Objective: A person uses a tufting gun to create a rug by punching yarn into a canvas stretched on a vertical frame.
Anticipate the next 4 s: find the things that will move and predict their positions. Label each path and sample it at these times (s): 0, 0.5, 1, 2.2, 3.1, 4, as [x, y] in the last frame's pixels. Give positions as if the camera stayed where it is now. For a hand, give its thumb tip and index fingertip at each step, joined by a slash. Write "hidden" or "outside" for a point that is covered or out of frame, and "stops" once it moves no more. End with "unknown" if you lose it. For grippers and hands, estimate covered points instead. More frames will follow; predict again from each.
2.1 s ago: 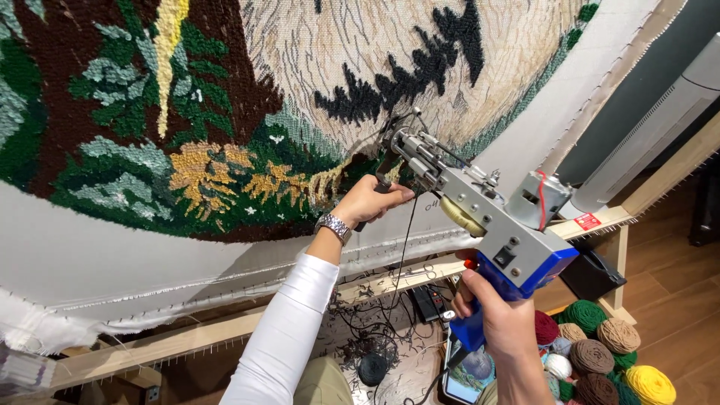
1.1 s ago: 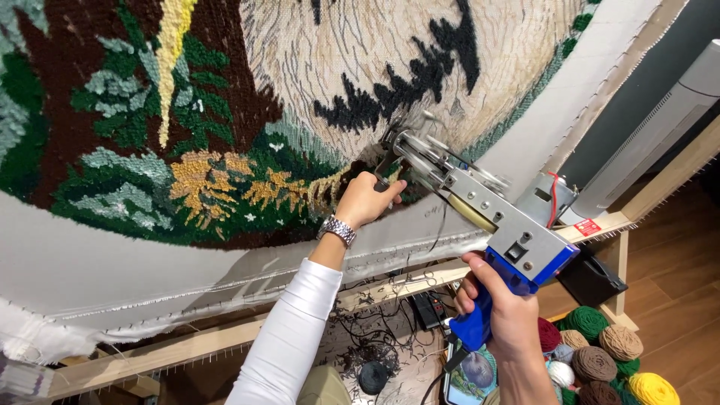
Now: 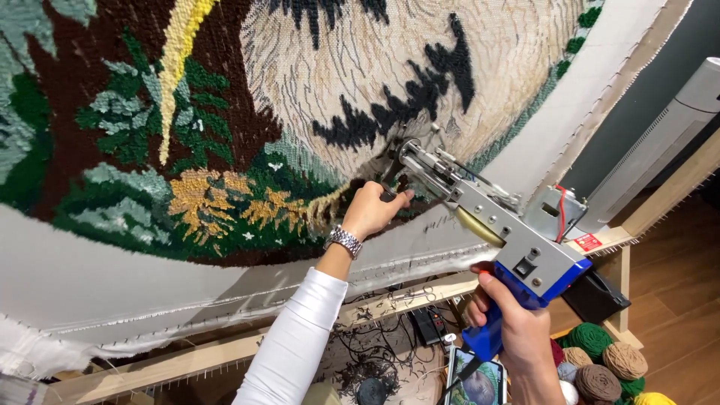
blue and silver tufting gun: [503, 234] [532, 253] [561, 267] [531, 274] [568, 280] [588, 297]
left hand: [414, 193]/[384, 209] [449, 215]/[452, 221] [468, 216]/[468, 222] [439, 239]/[439, 239] [399, 153]/[386, 167] [405, 163]/[397, 156]
right hand: [481, 274]/[479, 278] [519, 305]/[530, 302] [547, 326]/[555, 328] [516, 325]/[525, 332] [549, 333]/[556, 338] [568, 349]/[584, 369]

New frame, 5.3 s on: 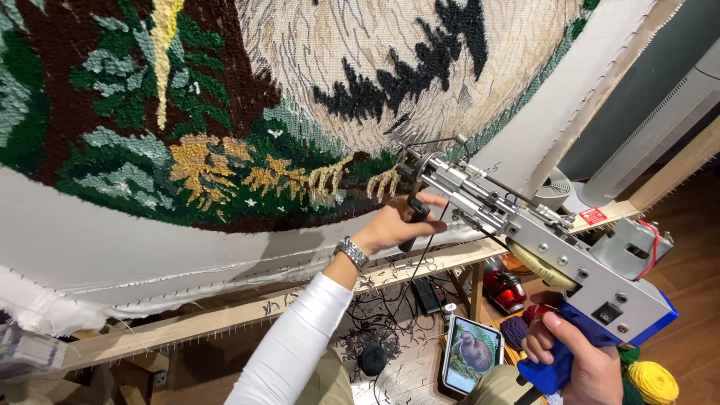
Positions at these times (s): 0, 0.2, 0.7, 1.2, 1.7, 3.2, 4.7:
blue and silver tufting gun: [559, 259] [555, 259] [553, 260] [543, 249] [537, 245] [521, 233] [486, 210]
left hand: [437, 226]/[444, 206] [439, 226]/[443, 225] [431, 237]/[440, 229] [437, 222]/[403, 228] [438, 219]/[403, 219] [432, 196]/[418, 210] [414, 173]/[389, 186]
right hand: [546, 311]/[551, 325] [544, 311]/[546, 313] [545, 311]/[547, 305] [530, 303]/[530, 312] [524, 300]/[526, 306] [499, 284]/[504, 287] [458, 244]/[459, 249]

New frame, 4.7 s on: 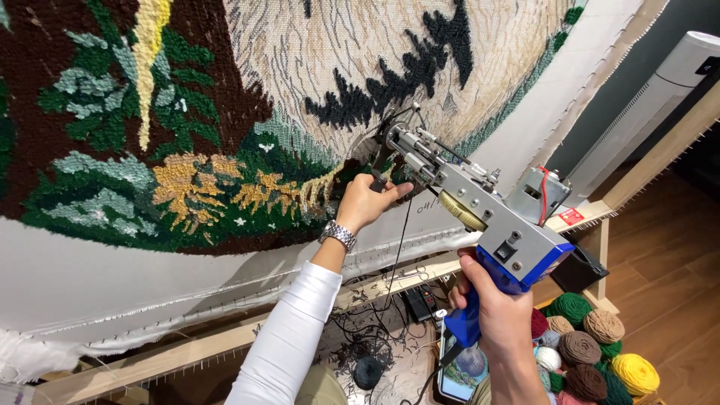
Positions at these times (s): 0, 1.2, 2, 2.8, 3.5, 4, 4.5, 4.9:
blue and silver tufting gun: [488, 220] [540, 229] [582, 252] [589, 255] [589, 257] [591, 259] [587, 262] [583, 263]
left hand: [412, 185]/[386, 199] [451, 195]/[453, 200] [408, 145]/[417, 151] [403, 147]/[389, 142] [418, 163]/[406, 161] [424, 151]/[419, 152] [406, 127]/[401, 121] [397, 124]/[396, 121]
right hand: [465, 257]/[466, 262] [525, 280]/[537, 276] [559, 305]/[564, 322] [567, 308]/[570, 306] [570, 310]/[577, 300] [574, 313]/[574, 298] [570, 319]/[573, 305] [570, 320]/[576, 302]

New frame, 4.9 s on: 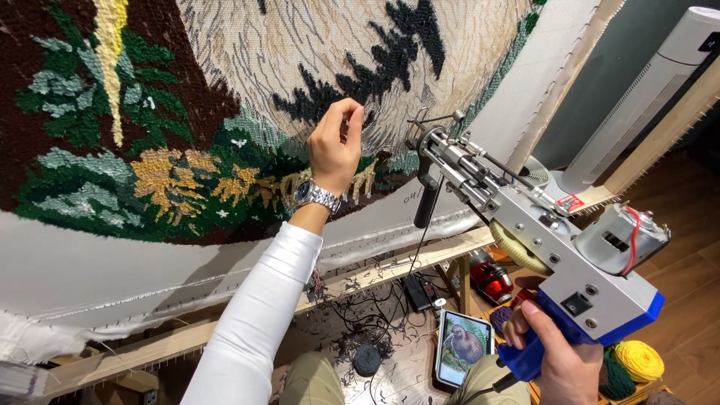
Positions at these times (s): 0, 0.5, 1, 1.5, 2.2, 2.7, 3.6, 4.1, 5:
blue and silver tufting gun: [542, 244] [544, 247] [546, 247] [545, 248] [558, 257] [542, 255] [500, 245] [495, 243] [481, 231]
left hand: [362, 113]/[363, 110] [368, 110]/[366, 105] [392, 166]/[376, 163] [377, 125]/[372, 116] [380, 128]/[364, 107] [405, 187]/[400, 187] [402, 220]/[386, 239] [392, 223]/[400, 230] [389, 215]/[387, 220]
right hand: [527, 300]/[536, 283] [528, 303]/[536, 289] [532, 303]/[540, 285] [530, 305]/[537, 297] [542, 315]/[548, 314] [530, 311]/[538, 303] [494, 296]/[505, 278] [489, 294]/[497, 283] [473, 283]/[478, 272]

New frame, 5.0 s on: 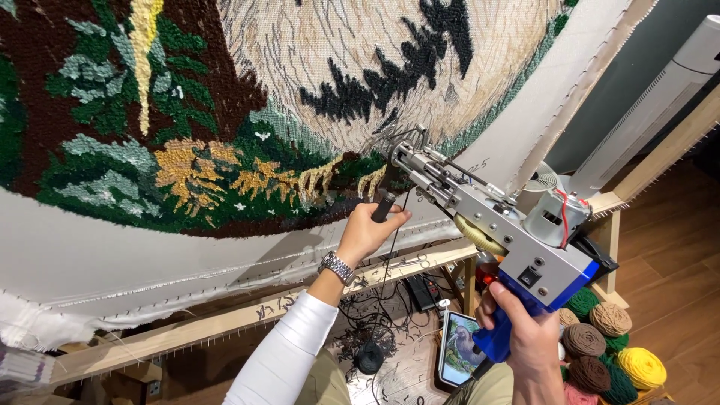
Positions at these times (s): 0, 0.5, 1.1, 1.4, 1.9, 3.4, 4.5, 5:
blue and silver tufting gun: [503, 234] [498, 228] [462, 222] [466, 218] [477, 209] [485, 208] [542, 244] [507, 238]
left hand: [408, 214]/[404, 220] [402, 208]/[401, 214] [376, 184]/[353, 204] [377, 183]/[356, 203] [386, 177]/[360, 198] [398, 165]/[366, 187] [442, 213]/[445, 214] [415, 221]/[414, 227]
right hand: [494, 285]/[499, 275] [487, 278]/[492, 276] [431, 261]/[427, 261] [440, 255]/[429, 257] [451, 250]/[440, 242] [468, 246]/[474, 254] [520, 298]/[527, 303] [487, 289]/[494, 311]

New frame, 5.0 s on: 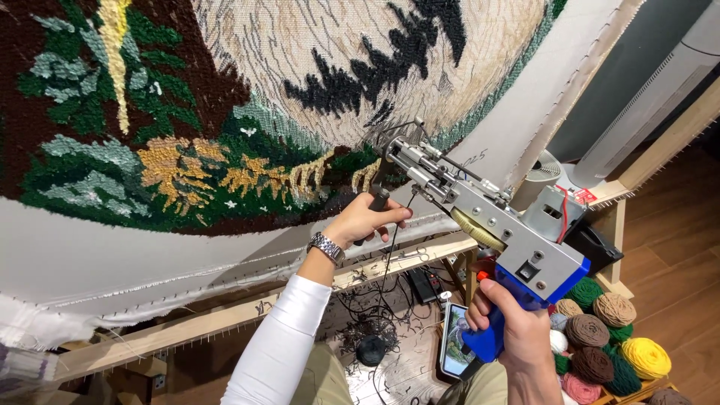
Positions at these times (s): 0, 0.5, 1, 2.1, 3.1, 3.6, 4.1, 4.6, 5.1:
blue and silver tufting gun: [503, 228] [475, 216] [467, 214] [487, 229] [471, 205] [443, 208] [465, 203] [458, 205] [465, 205]
left hand: [409, 213]/[409, 219] [391, 193]/[389, 202] [387, 188]/[388, 188] [416, 203]/[413, 202] [398, 183]/[395, 185] [390, 178]/[385, 185] [391, 178]/[382, 185] [398, 179]/[390, 179] [401, 173]/[394, 173]
right hand: [482, 281]/[489, 303] [448, 261]/[449, 269] [437, 258]/[436, 264] [472, 283]/[475, 282] [445, 248]/[435, 238] [434, 264]/[448, 245] [442, 245]/[451, 253] [444, 248]/[449, 250] [449, 247]/[456, 250]

